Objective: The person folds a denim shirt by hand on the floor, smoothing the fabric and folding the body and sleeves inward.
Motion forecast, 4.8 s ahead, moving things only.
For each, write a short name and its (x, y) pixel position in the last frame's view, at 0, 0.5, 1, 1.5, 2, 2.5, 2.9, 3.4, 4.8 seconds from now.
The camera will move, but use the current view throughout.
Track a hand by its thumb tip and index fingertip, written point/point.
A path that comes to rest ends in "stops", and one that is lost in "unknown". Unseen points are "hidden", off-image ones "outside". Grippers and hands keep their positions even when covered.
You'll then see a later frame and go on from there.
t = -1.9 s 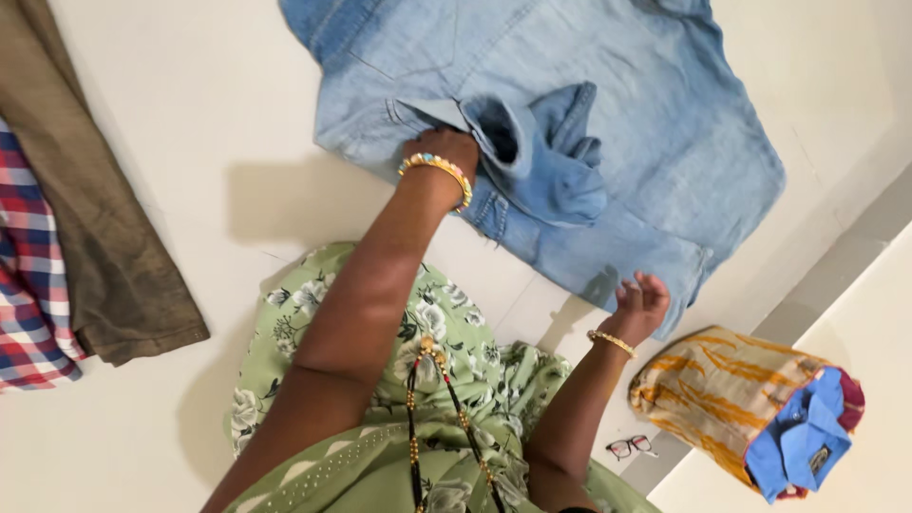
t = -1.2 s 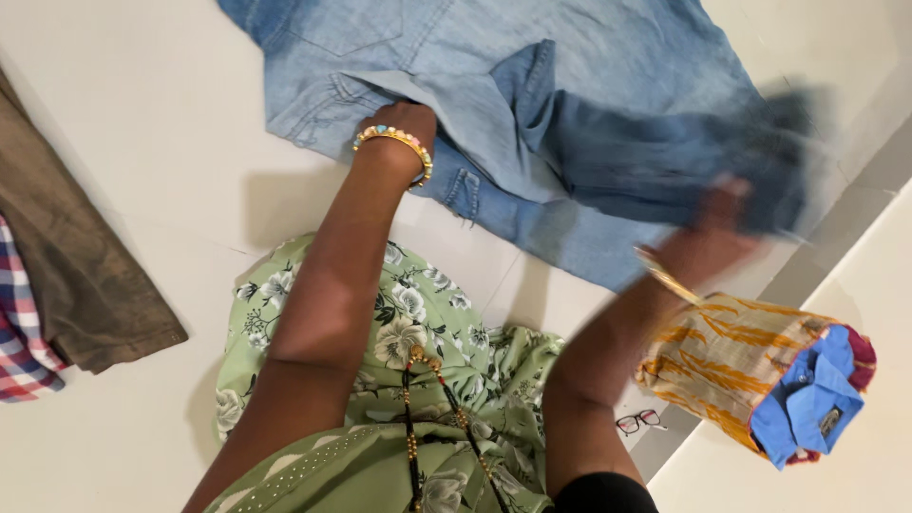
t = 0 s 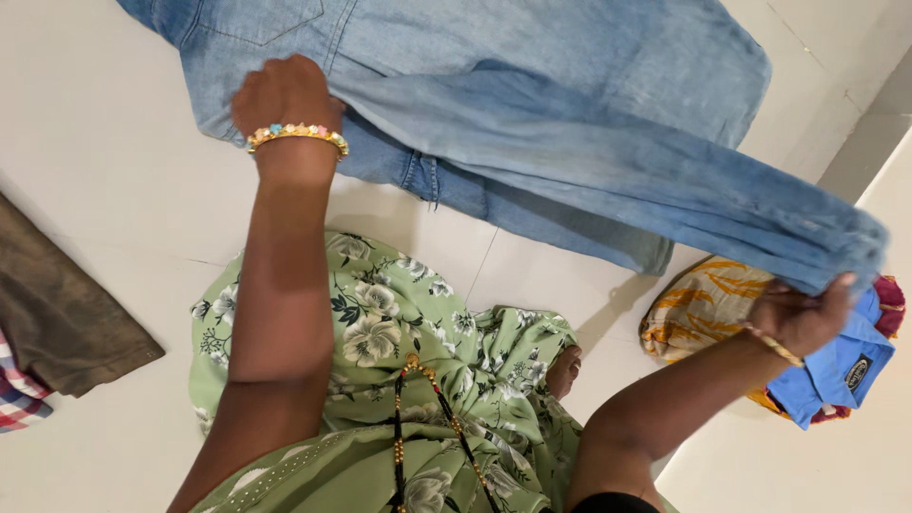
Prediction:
left hand: (336, 108)/(302, 79) (316, 96)/(321, 81) (305, 123)/(305, 119) (316, 137)/(311, 127) (434, 160)/(435, 142) (427, 164)/(425, 141) (427, 175)/(424, 142) (430, 179)/(425, 138) (427, 185)/(451, 107)
right hand: (836, 272)/(830, 260) (669, 243)/(674, 249) (671, 259)/(672, 260) (669, 262)/(680, 265) (453, 175)/(497, 128) (619, 186)/(658, 171) (642, 187)/(674, 176) stops

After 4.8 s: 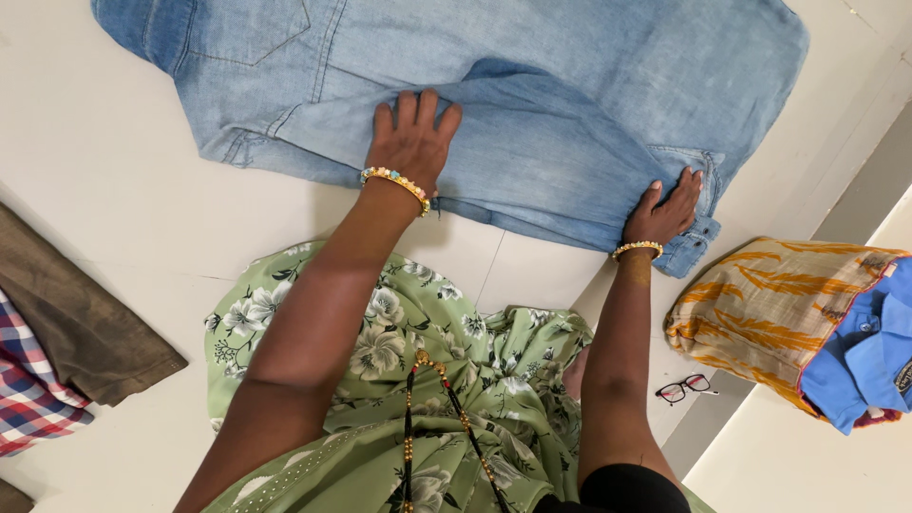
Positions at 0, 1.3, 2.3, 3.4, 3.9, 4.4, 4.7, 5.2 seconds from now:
left hand: (429, 187)/(450, 108) (435, 196)/(465, 98) (437, 195)/(468, 95) (470, 155)/(453, 76) (434, 123)/(386, 33) (424, 109)/(367, 22) (373, 74)/outside (196, 39)/(134, 10)

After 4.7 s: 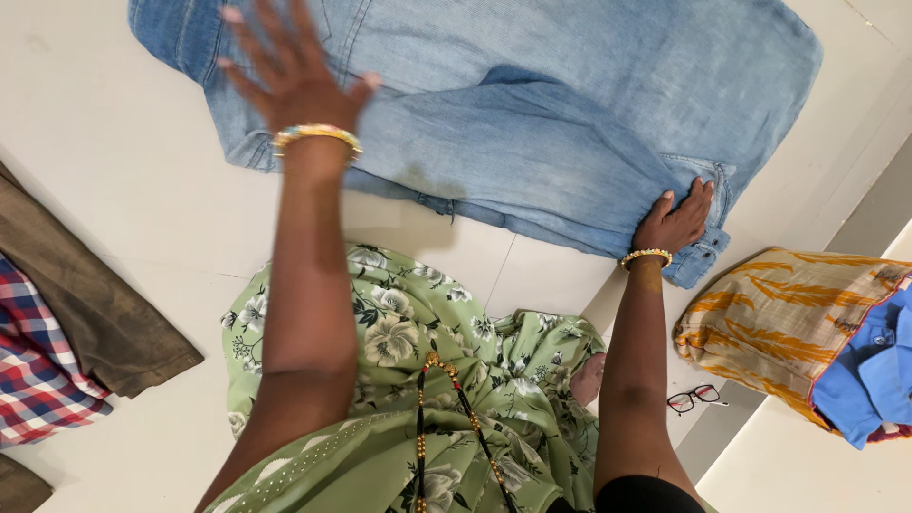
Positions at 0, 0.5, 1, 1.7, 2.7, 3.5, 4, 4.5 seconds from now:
light blue denim shirt: (499, 88) (501, 85) (508, 86) (486, 76) (488, 63) (487, 65) (482, 62) (479, 63)
left hand: (375, 76)/outside (200, 41)/(139, 13) (236, 65)/(201, 24) (225, 58)/(232, 10) (290, 94)/(276, 77) (257, 88)/(230, 67) (265, 90)/(248, 60) (267, 93)/(250, 94)
right hand: (671, 192)/(701, 179) (669, 195)/(698, 182) (675, 193)/(703, 179) (366, 31)/outside (272, 11)/outside (375, 18)/(361, 5) (354, 26)/outside outside

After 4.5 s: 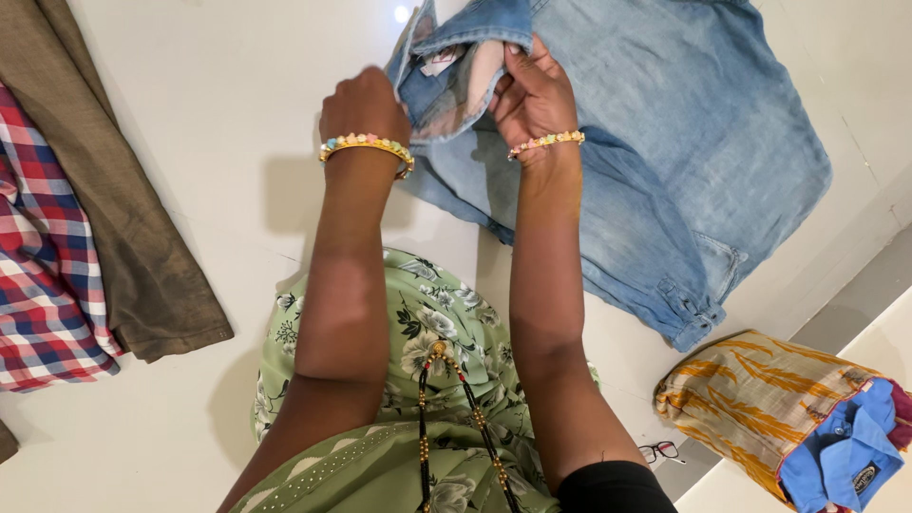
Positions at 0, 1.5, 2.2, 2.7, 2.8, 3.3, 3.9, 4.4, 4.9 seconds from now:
left hand: (396, 105)/(380, 101) (418, 72)/(410, 23) (406, 87)/(397, 17) (386, 59)/(360, 34) (392, 61)/(367, 31) (474, 107)/(459, 84) (458, 131)/(464, 128) (488, 97)/(459, 55) (486, 96)/(473, 79)
right hand: (511, 49)/(505, 29) (548, 34)/(550, 26) (542, 60)/(539, 29) (561, 70)/(545, 46) (563, 70)/(547, 45) (514, 47)/(555, 17) (508, 16)/outside (492, 72)/(503, 52) (505, 123)/(532, 88)

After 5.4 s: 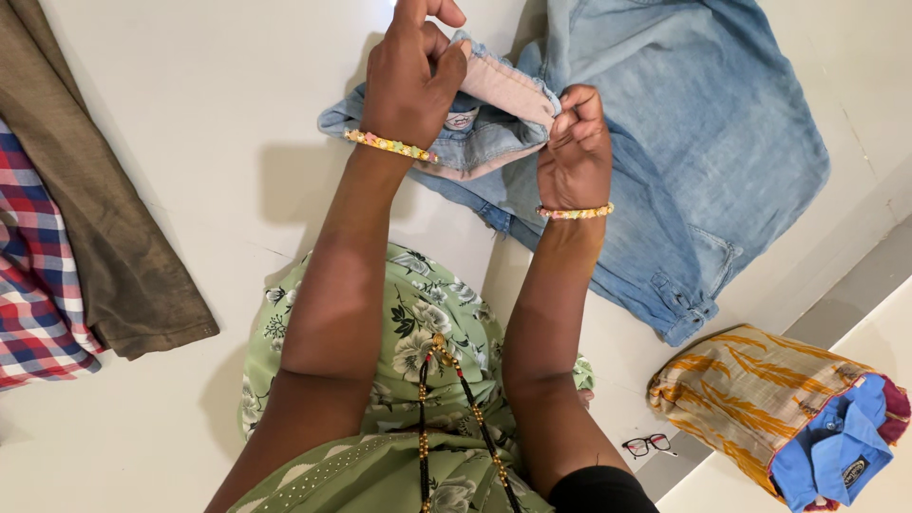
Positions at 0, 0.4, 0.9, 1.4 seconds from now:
light blue denim shirt: (617, 135) (608, 135) (614, 135) (578, 132)
left hand: (459, 44)/(449, 12) (460, 30)/(442, 2) outside (451, 60)/outside
right hand: (555, 111)/(563, 100) (517, 134)/(560, 90) (561, 21)/outside (622, 47)/(655, 28)

